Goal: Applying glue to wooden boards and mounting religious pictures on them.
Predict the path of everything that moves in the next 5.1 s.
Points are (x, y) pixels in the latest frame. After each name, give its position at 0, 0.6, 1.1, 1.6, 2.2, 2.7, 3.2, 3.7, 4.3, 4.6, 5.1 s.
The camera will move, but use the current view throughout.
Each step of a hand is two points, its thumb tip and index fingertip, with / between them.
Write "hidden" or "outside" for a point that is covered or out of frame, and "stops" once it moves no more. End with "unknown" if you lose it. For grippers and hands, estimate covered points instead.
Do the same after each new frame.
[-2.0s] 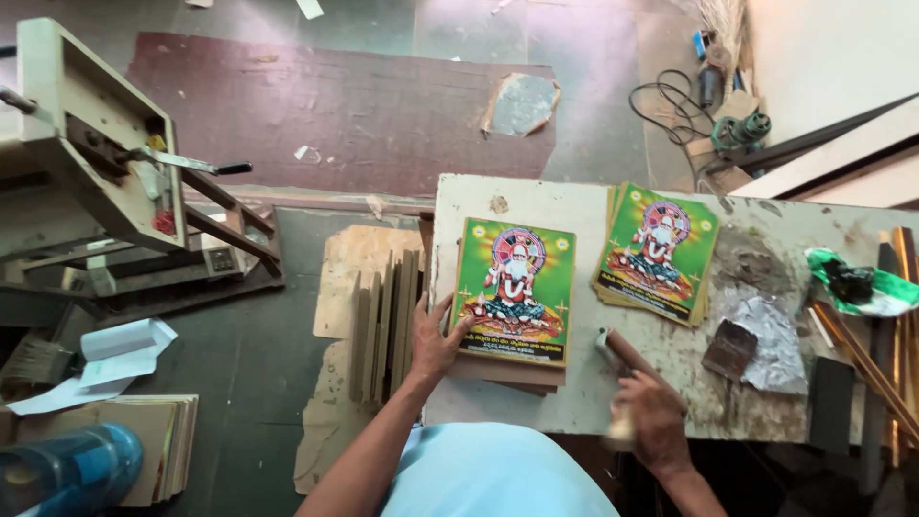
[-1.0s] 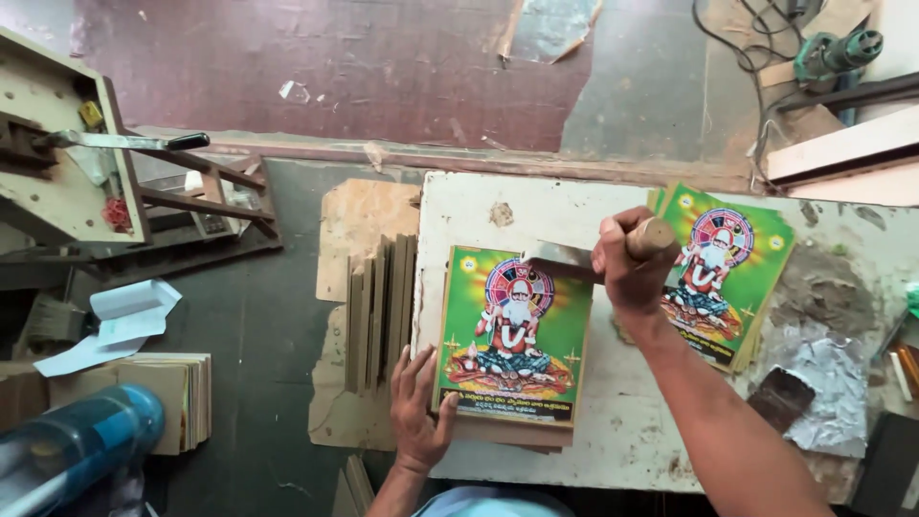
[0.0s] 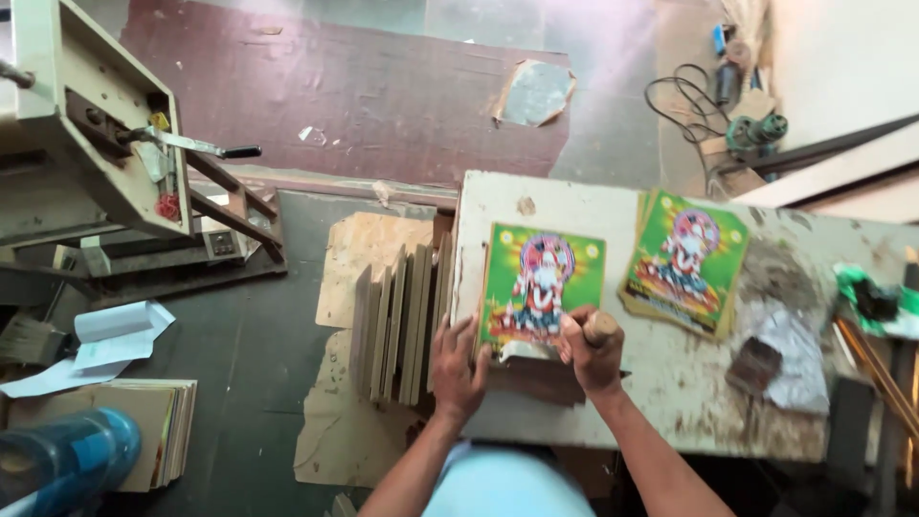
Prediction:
hand roller with wooden handle: (557, 362) (555, 283) (535, 381) (540, 254) (534, 366) (521, 355) (526, 246) (569, 199) (611, 242) (614, 315) (610, 396)
left hand: (484, 347)/(474, 317) (485, 345)/(477, 315) (466, 352)/(469, 324) (498, 354)/(468, 316) (504, 372)/(434, 323) (536, 430)/(521, 388) (536, 396)/(524, 349) (536, 393)/(529, 349) (540, 393)/(533, 350) (540, 396)/(532, 353) (526, 398)/(518, 351)
right hand: (561, 319)/(564, 326) (571, 254)/(569, 267) (534, 347)/(538, 354) (543, 222)/(544, 229) (535, 336)/(536, 340) (508, 323)/(506, 317) (514, 206)/(510, 207) (597, 161)/(595, 186) (651, 195)/(639, 203) (643, 256)/(633, 271) (648, 348)/(638, 360)

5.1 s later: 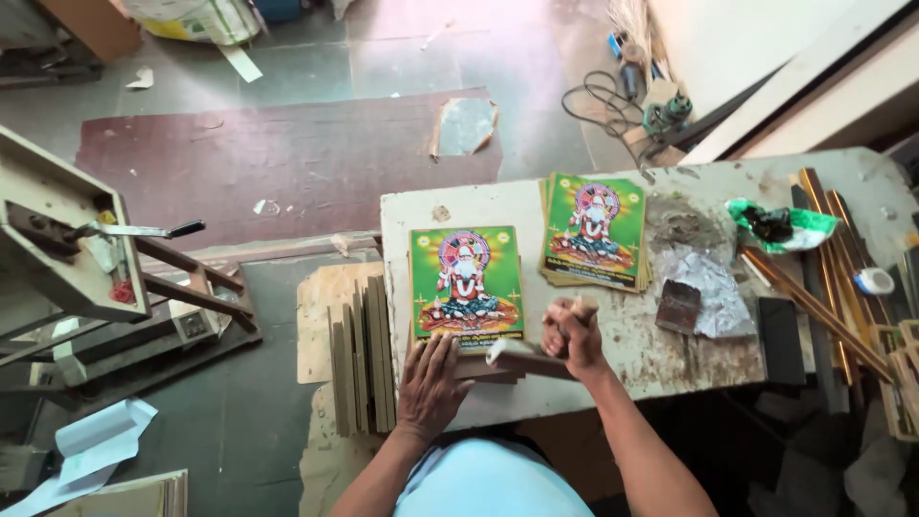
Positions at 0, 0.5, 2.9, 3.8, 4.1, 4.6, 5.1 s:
hand roller with wooden handle: (540, 360) (491, 288) (570, 206) (584, 325) stops
board with green religious picture: (465, 283) (465, 283) (465, 283) (458, 301) (451, 292) (478, 287) (778, 356)
left hand: (470, 383)/(450, 340) (453, 375)/(422, 331) (430, 365)/(423, 355) (425, 356)/(394, 332) (413, 351)/(393, 343) (410, 333)/(403, 327) (660, 363)/(660, 361)
right hand: (557, 307)/(554, 320) (489, 256)/(493, 264) (604, 191)/(613, 206) (627, 321)/(617, 328) (613, 366)/(619, 361) (647, 426)/(635, 419) (833, 432)/(789, 406)

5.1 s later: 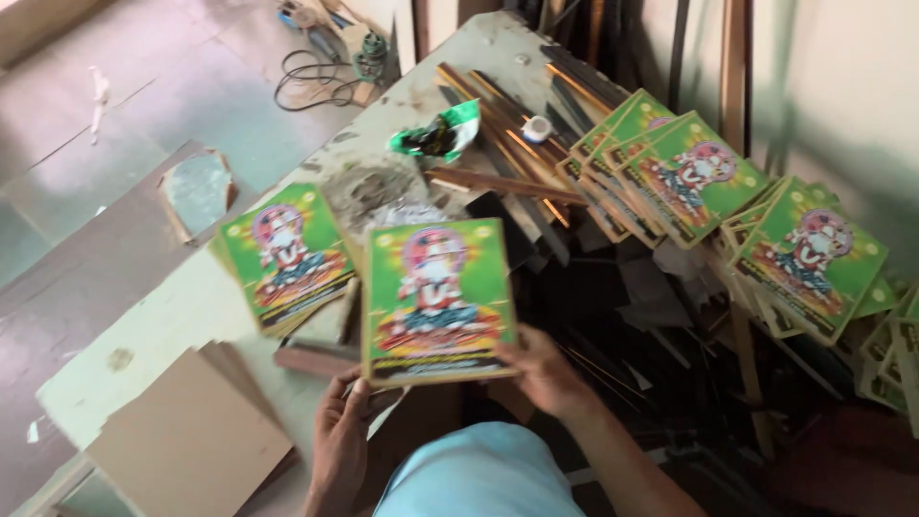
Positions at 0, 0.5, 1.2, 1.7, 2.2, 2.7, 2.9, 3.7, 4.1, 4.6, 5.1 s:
board with green religious picture: (437, 302) (681, 168) (661, 178) (661, 178) (661, 178) (661, 178) (661, 178) (661, 178) hidden hidden hidden
flat metal glue scraper: (404, 270) (404, 270) (404, 270) (404, 270) (416, 259) (417, 234) (413, 244) (408, 256) (194, 428) (289, 402) (312, 392)
plain brown wooden board: (187, 442) (187, 442) (187, 442) (187, 442) (187, 442) (187, 442) (187, 442) (187, 442) (187, 442) (187, 442) (214, 426)
left hand: (355, 383)/(366, 372) (344, 376)/(349, 365) (270, 468)/(280, 451) (409, 299)/(388, 289) (388, 277)/(387, 267) (390, 281)/(362, 251) (395, 281)/(364, 251) (242, 416)/(216, 401) outside outside (218, 513)/(179, 508)
right hand: (492, 346)/(474, 334) (693, 210)/(682, 204) (443, 330)/(442, 316) (424, 300)/(406, 276) (408, 276)/(407, 249) (409, 238)/(391, 232) (409, 246)/(389, 243) (391, 261)/(386, 264) (196, 458)/(174, 455) (262, 440)/(256, 429) (287, 402)/(283, 401)

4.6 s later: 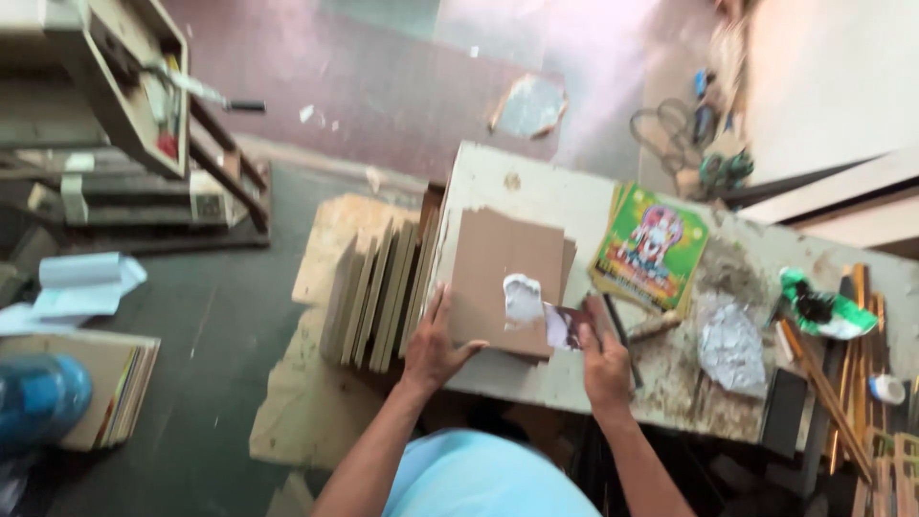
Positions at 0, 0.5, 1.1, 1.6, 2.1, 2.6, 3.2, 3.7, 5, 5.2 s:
flat metal glue scraper: (566, 326) (567, 334) (574, 337) (546, 305) (469, 297) (440, 308) (478, 243) (442, 314) (482, 238) (439, 308)
plain brown wooden board: (505, 281) (529, 285) (529, 288) (484, 285) (490, 279) (500, 283) (494, 290) stops
stack of brown boards: (514, 289) (539, 291) (540, 291) (560, 277) stops
left hand: (485, 348)/(448, 285) (504, 339)/(476, 302) (478, 337)/(471, 310) (398, 319)/(422, 317) (419, 317)/(456, 304) stops
right hand: (569, 337)/(567, 325) (581, 329)/(567, 322) (587, 332)/(569, 328) (557, 301)/(557, 310) (480, 299)/(488, 295) (456, 295)/(457, 306) (483, 258)/(476, 244) (466, 304)/(449, 286) (478, 262)/(476, 253) (465, 289)/(455, 283)

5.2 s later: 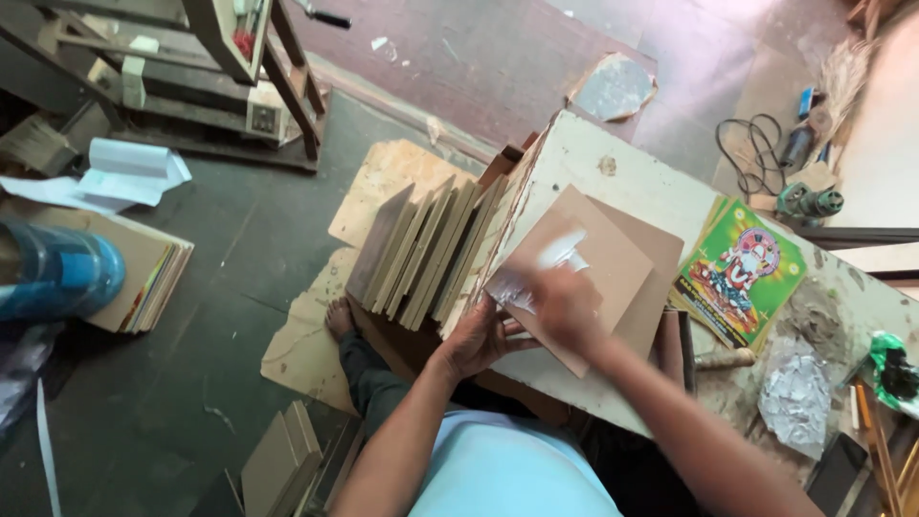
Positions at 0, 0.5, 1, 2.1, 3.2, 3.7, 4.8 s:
flat metal glue scraper: (511, 284) (501, 324) (565, 318) (575, 324) (581, 280) (549, 357) (636, 328)
plain brown wooden board: (570, 279) (569, 276) (567, 276) (567, 266) (561, 272) (554, 268) (548, 306)
left hand: (488, 293)/(526, 288) (494, 290)/(528, 283) (492, 286)/(532, 291) (507, 308)/(523, 293) (505, 305)/(522, 287) (502, 292)/(507, 279) (490, 291)/(521, 284)
right hand: (544, 271)/(532, 261) (540, 313)/(517, 297) (561, 334)/(538, 311) (589, 335)/(581, 308) (589, 312)/(580, 285) (574, 363)/(561, 338) (657, 327)/(653, 307)

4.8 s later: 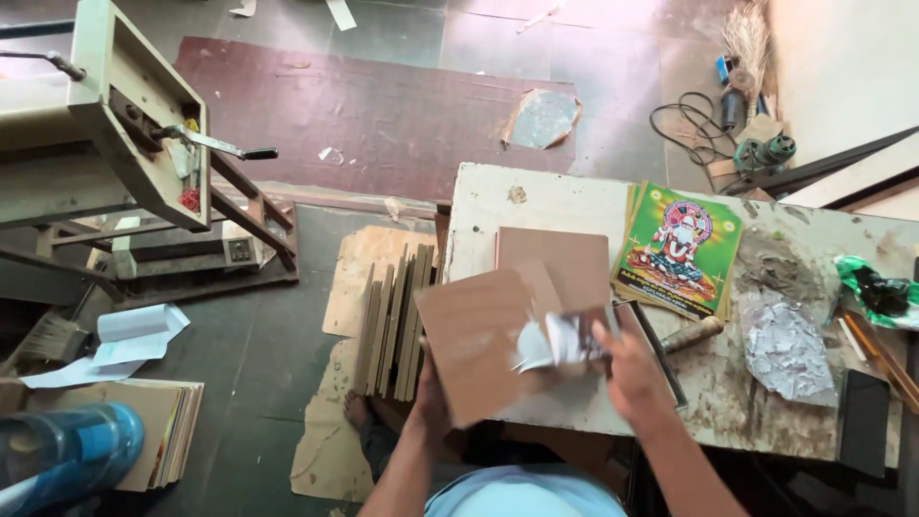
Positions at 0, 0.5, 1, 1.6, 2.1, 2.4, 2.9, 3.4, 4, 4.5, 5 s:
flat metal glue scraper: (580, 336) (516, 378) (498, 360) (535, 298) (475, 278) (434, 344) (448, 288) (401, 373) (399, 381) (456, 279) (451, 303)
plain brown wooden board: (495, 342) (512, 335) (491, 310) (485, 301) (488, 304) (491, 301) (492, 300) (485, 303) (486, 304) stops
left hand: (435, 345)/(467, 329) (479, 352)/(504, 353) (414, 357)/(453, 349) (415, 346)/(441, 335) (419, 339)/(458, 320) (424, 348)/(465, 335) (420, 345)/(463, 328) (421, 338)/(462, 319) (413, 361)/(418, 331) (421, 342)/(466, 328) (416, 335)/(469, 325)
right hand: (596, 329)/(590, 311) (536, 369)/(515, 370) (516, 349)/(499, 345) (558, 293)/(558, 286) (487, 297)/(482, 267) (452, 362)/(423, 346) (460, 313)/(445, 289) (425, 369)/(399, 355) (415, 371)/(400, 357) (461, 313)/(442, 292) (470, 301)/(458, 285)

